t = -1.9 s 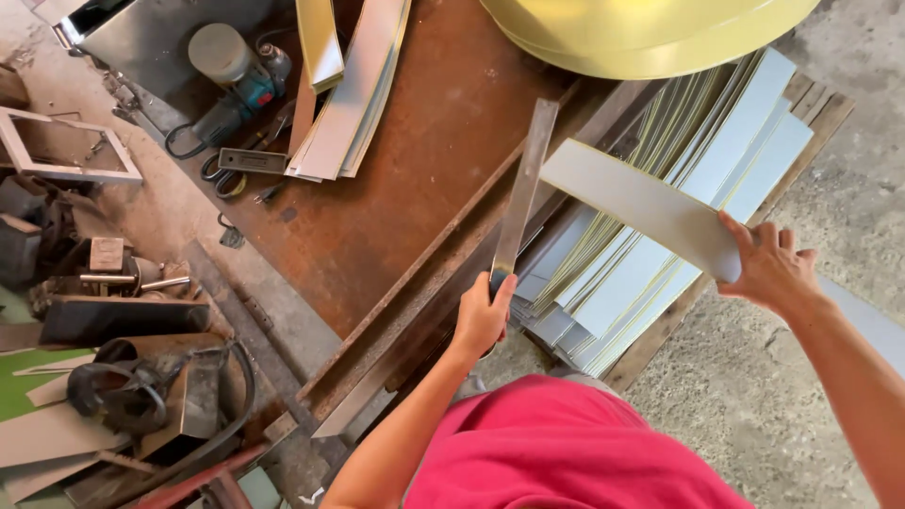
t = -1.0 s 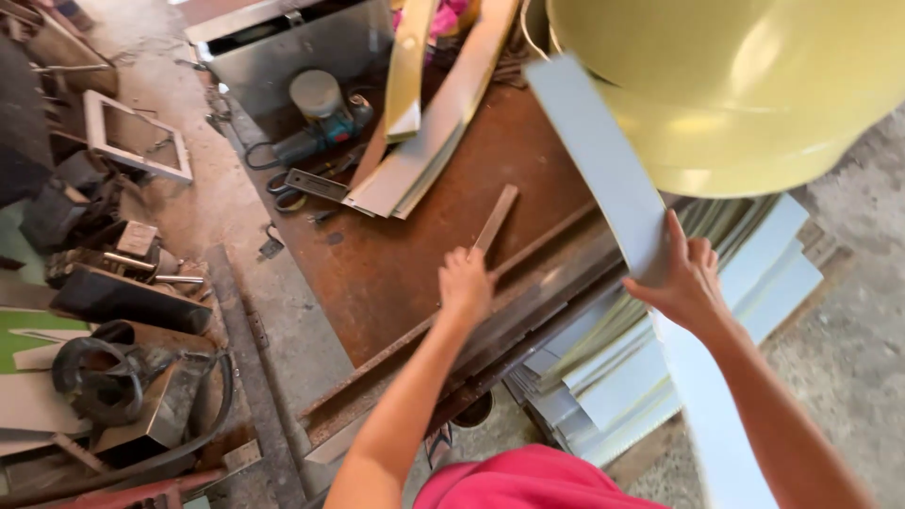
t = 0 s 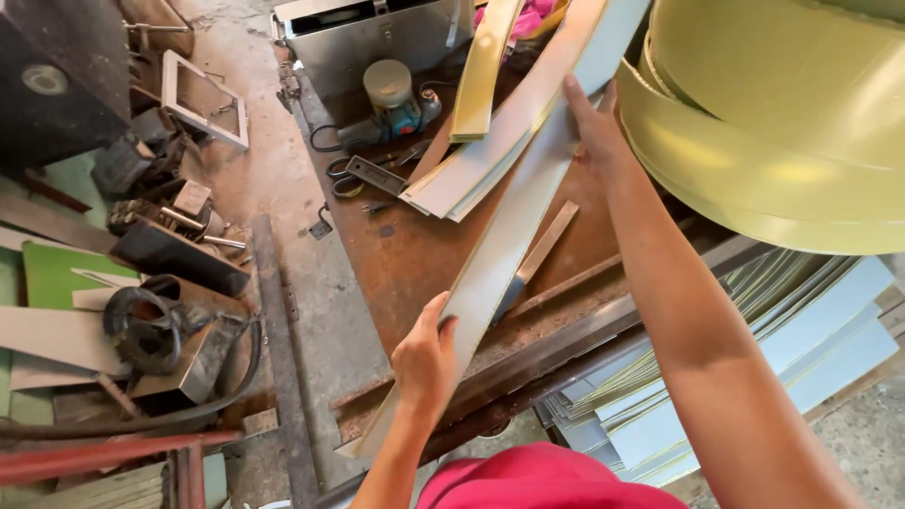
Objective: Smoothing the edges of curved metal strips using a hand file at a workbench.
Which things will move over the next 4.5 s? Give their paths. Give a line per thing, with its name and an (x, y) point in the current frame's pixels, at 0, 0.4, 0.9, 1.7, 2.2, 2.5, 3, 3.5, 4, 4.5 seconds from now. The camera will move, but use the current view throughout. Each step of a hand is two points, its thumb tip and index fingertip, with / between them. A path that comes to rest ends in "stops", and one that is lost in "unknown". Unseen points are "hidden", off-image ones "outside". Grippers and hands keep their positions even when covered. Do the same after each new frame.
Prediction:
flat hand file with dark handle: (533, 263) (533, 263) (533, 263) (533, 263) (533, 263) (533, 263) (533, 263) (534, 264) (550, 243) (539, 259)
curved pale metal strip: (534, 191) (538, 174) (521, 123) (527, 96) (533, 97) (526, 105) (527, 108) (508, 116) stops
curved pale metal strip: (778, 351) (778, 351) (778, 351) (778, 351) (778, 351) (778, 351) (778, 351) (778, 351) (778, 351) (749, 366)
left hand: (455, 319)/(443, 293) (486, 228)/(478, 217) (487, 222)/(463, 177) (457, 205)/(455, 164) (482, 210)/(470, 182) (476, 197)/(466, 169) (493, 201)/(465, 162) (530, 282)/(526, 261) (537, 283)/(537, 262) (516, 297)/(522, 265)
right hand: (568, 81)/(611, 70) (623, 260)/(625, 249) (622, 264)/(613, 255) (625, 263)/(617, 253) (626, 264)/(617, 255) (626, 263)/(617, 255) (627, 266)/(617, 257) (625, 256)/(617, 249) (649, 350)/(675, 359) (627, 403)/(674, 442)

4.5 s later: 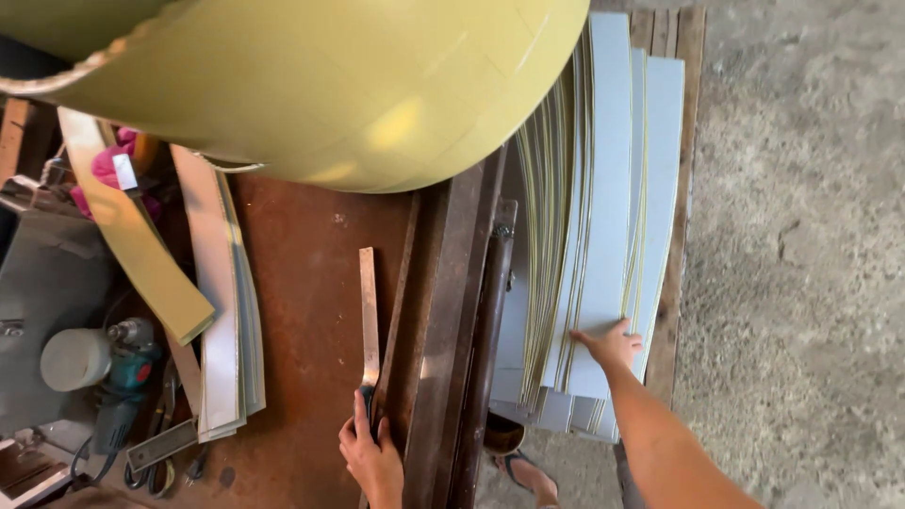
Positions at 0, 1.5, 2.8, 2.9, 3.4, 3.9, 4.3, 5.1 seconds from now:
flat hand file with dark handle: (371, 353) (355, 412) (376, 447) (374, 451) (380, 439) (376, 461) (371, 467) (359, 477)
curved pale metal strip: (608, 212) (324, 284) (256, 325) (266, 312) (257, 304) (236, 303) (321, 289) (379, 290)
left hand: (384, 421)/(355, 395) (366, 436)/(370, 422) (399, 498)/(393, 466) (400, 504)/(390, 470) (403, 496)/(397, 468) outside/(393, 489) outside/(390, 493) outside
right hand: (570, 333)/(630, 316) (469, 318)/(484, 313) (467, 360)/(467, 357) (463, 341)/(464, 340) (452, 331)/(449, 326) (447, 337)/(439, 324) (520, 332)/(512, 311) (416, 293)/(428, 259)

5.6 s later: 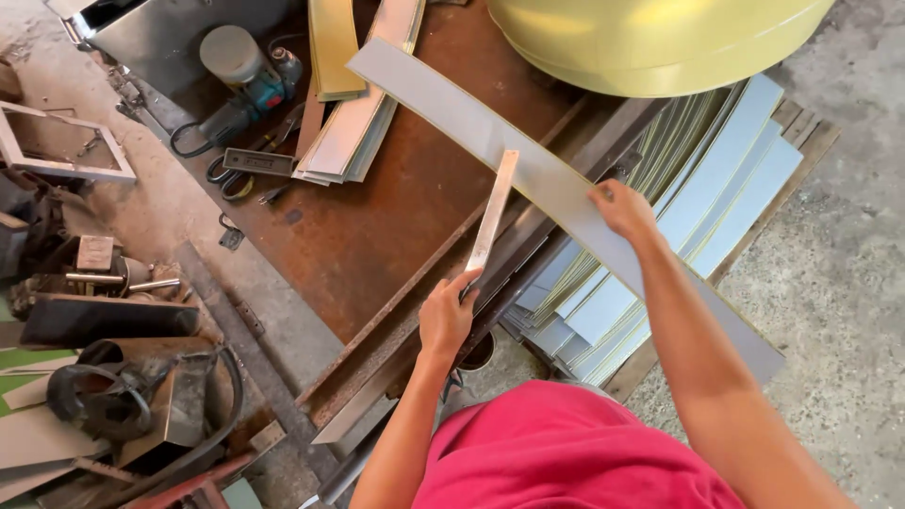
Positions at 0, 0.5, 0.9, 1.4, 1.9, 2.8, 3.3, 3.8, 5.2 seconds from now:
flat hand file with dark handle: (486, 235) (511, 237) (531, 217) (518, 230) (525, 221) (531, 233) (522, 248) (551, 177) (538, 186)
curved pale metal strip: (583, 205) (668, 286) (638, 260) (636, 259) (639, 261) (644, 263) (609, 251) (674, 270) (683, 284)
left hand: (475, 293)/(478, 272) (487, 291)/(493, 271) (504, 277)/(511, 256) (491, 285)/(503, 261) (500, 282)/(510, 254) (492, 299)/(514, 271) (498, 305)/(513, 276) (530, 241)/(533, 212) (523, 246)/(529, 217)
right hand: (589, 194)/(600, 188) (666, 252)/(667, 250) (643, 233)/(644, 231) (641, 229)/(641, 229) (642, 228)/(641, 227) (643, 224)/(642, 223) (555, 258)/(570, 184) (578, 238)/(595, 165) (560, 240)/(588, 172)

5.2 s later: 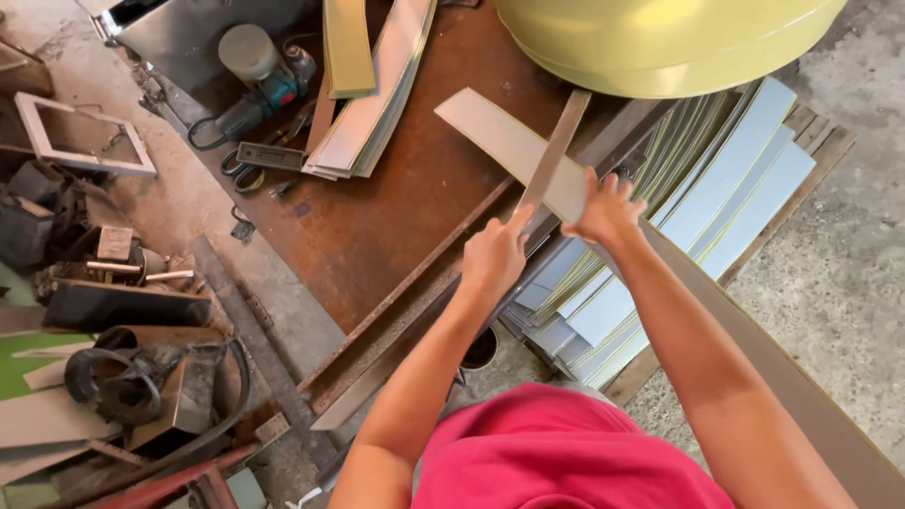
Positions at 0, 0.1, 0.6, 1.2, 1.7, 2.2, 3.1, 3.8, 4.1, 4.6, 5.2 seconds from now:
flat hand file with dark handle: (540, 181) (547, 170) (530, 206) (536, 214) (540, 177) (527, 214) (532, 218) (543, 170) (534, 236) (537, 232) (538, 179)
curved pale metal strip: (686, 283) (688, 289) (674, 292) (669, 292) (661, 289) (658, 295) (686, 287) (702, 305) (710, 318) (728, 317) (740, 346)
left hand: (524, 241)/(531, 213) (527, 238)/(531, 208) (521, 243)/(528, 215) (522, 262)/(534, 236) (516, 249)/(527, 218) (510, 251)/(518, 228) (508, 273)/(525, 245) (521, 251)/(528, 218) (513, 279)/(527, 255) (510, 278)/(525, 250) (512, 262)/(522, 232)
right hand: (563, 236)/(592, 169) (569, 243)/(597, 174) (578, 257)/(607, 184) (566, 258)/(596, 182) (564, 256)/(591, 184) (565, 264)/(590, 187) (572, 253)/(594, 176) (601, 274)/(621, 197) (612, 298)/(631, 219) (643, 304)/(651, 226) (659, 330)/(680, 244)

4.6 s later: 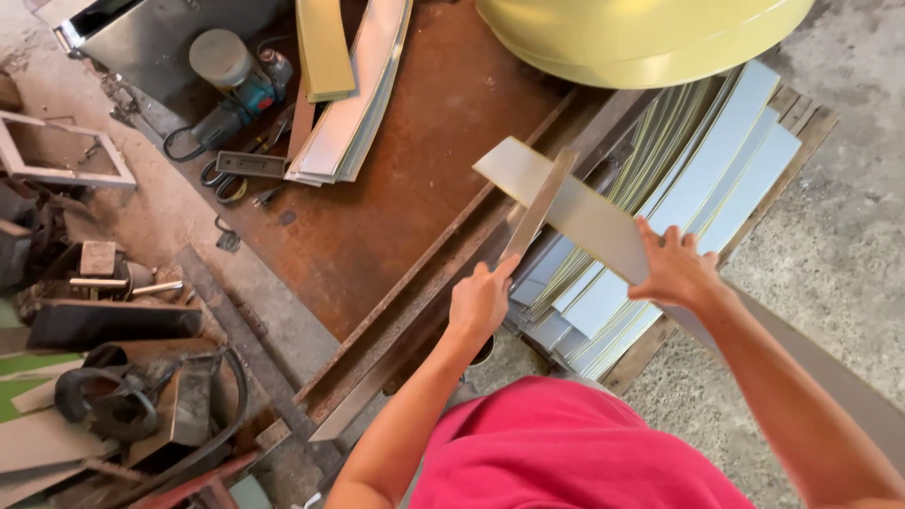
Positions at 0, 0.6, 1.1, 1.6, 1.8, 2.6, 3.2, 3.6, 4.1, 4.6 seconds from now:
flat hand file with dark handle: (526, 230) (524, 177) (485, 211) (474, 249) (494, 238) (496, 232) (507, 206) (515, 201) (496, 190) (462, 238)
curved pale metal strip: (721, 308) (734, 336) (636, 253) (527, 120) (519, 103) (484, 79) (473, 74) (492, 72) (483, 61) (475, 76)
left hand: (500, 278)/(515, 249) (501, 263)/(510, 232) (476, 283)/(478, 255) (464, 311)/(466, 285) (484, 302)/(486, 277) (486, 294)/(488, 270) (497, 277)/(500, 249) (501, 285)/(504, 256) (485, 277)/(483, 248) (462, 312)/(456, 285)
right hand: (636, 298)/(641, 219) (653, 323)/(671, 235) (596, 260)/(620, 176) (606, 168)/(637, 143) (640, 203)/(647, 208) (569, 218)/(563, 232) (560, 213)/(556, 225) (598, 189)/(596, 204) (593, 173)/(591, 185) (573, 205)/(564, 203)

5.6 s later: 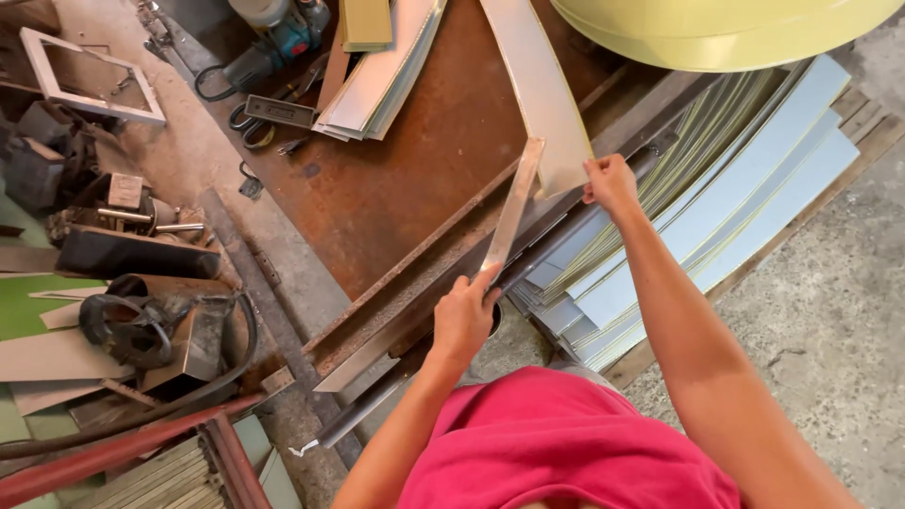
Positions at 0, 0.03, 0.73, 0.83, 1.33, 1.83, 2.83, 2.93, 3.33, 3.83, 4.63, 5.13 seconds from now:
flat hand file with dark handle: (506, 229) (509, 228) (507, 237) (502, 237) (496, 217) (489, 211) (511, 185) (516, 161) (550, 186) (545, 163) (528, 216) (552, 158)
curved pale metal strip: (520, 40) (523, 39) (525, 50) (522, 61) (518, 73) (519, 73) (528, 78) (531, 78) (530, 78) (534, 75) (541, 81) (544, 95)
left hand: (495, 290)/(496, 264) (498, 292)/(498, 266) (489, 297)/(500, 265) (487, 289)/(497, 260) (507, 268)/(505, 241) (509, 259)/(516, 246) (522, 256)/(529, 248) (530, 260)/(539, 250) (552, 269)/(555, 262) (540, 259)/(544, 246) (518, 285)/(524, 279) (540, 249)/(543, 245)
right hand: (583, 160)/(592, 167) (586, 161)/(595, 168) (596, 166)/(605, 172) (594, 168)/(600, 174) (562, 203)/(561, 201) (558, 207)/(560, 201) (588, 207)/(586, 202) (592, 205)/(589, 201) (595, 206)/(591, 204) (633, 202)/(627, 200) (651, 200)/(646, 200) (653, 235)/(648, 235)

